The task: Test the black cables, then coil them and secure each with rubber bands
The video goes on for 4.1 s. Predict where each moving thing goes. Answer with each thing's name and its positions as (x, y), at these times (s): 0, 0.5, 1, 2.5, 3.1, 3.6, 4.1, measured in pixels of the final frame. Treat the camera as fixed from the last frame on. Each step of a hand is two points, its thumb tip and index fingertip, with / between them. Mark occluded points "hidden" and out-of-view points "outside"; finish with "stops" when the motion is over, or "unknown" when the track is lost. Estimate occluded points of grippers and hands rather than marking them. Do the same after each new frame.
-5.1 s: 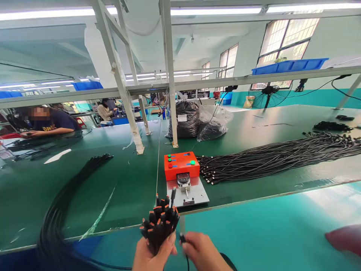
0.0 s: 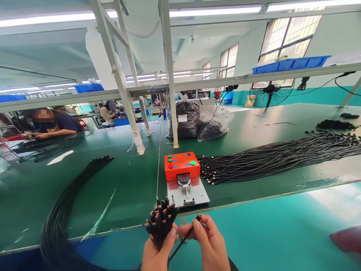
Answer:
bundle of black cables: (54, 245) (56, 237) (59, 229) (62, 231) (54, 241) (59, 234) (58, 234)
black cable: (184, 239) (186, 237) (191, 248) hidden hidden hidden hidden
black cable: hidden hidden hidden hidden (184, 234) (192, 241) (195, 244)
right hand: (194, 217)/(191, 224) (188, 206)/(191, 213) (188, 227)/(189, 230) (188, 205)/(190, 214) (193, 216)/(188, 223) (190, 206)/(191, 215) (190, 216)/(192, 225)

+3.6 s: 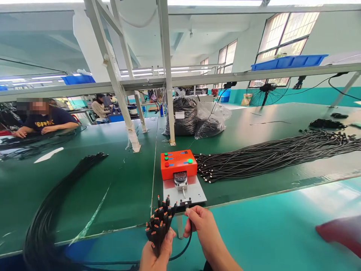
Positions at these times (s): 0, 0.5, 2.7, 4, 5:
bundle of black cables: (38, 242) (35, 245) (31, 257) (34, 256) (41, 243)
left hand: (173, 229)/(172, 238) (171, 230)/(173, 241) (173, 230)/(173, 224) (172, 232)/(174, 233) (170, 227)/(171, 232)
right hand: (186, 206)/(187, 216) (187, 217)/(189, 226) (192, 213)/(183, 218) (179, 245)/(178, 228) (184, 200)/(183, 210)

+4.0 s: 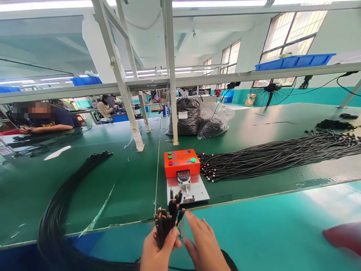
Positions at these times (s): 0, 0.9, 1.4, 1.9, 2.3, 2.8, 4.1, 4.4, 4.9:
bundle of black cables: (52, 241) (58, 230) (52, 241) (55, 235) (57, 231) (52, 238) (55, 231) (50, 237) (53, 234)
black cable: hidden (186, 232) (190, 254) hidden hidden hidden hidden hidden hidden
black cable: hidden hidden hidden (194, 242) (190, 237) (190, 252) hidden hidden hidden
black cable: hidden hidden hidden hidden hidden hidden (185, 233) (187, 254) hidden
right hand: (182, 239)/(181, 224) (188, 196)/(186, 207) (185, 227)/(187, 221) (192, 204)/(189, 218) (189, 200)/(186, 212) (185, 251)/(184, 242) (187, 202)/(185, 211) (186, 238)/(185, 228) (192, 206)/(188, 216)

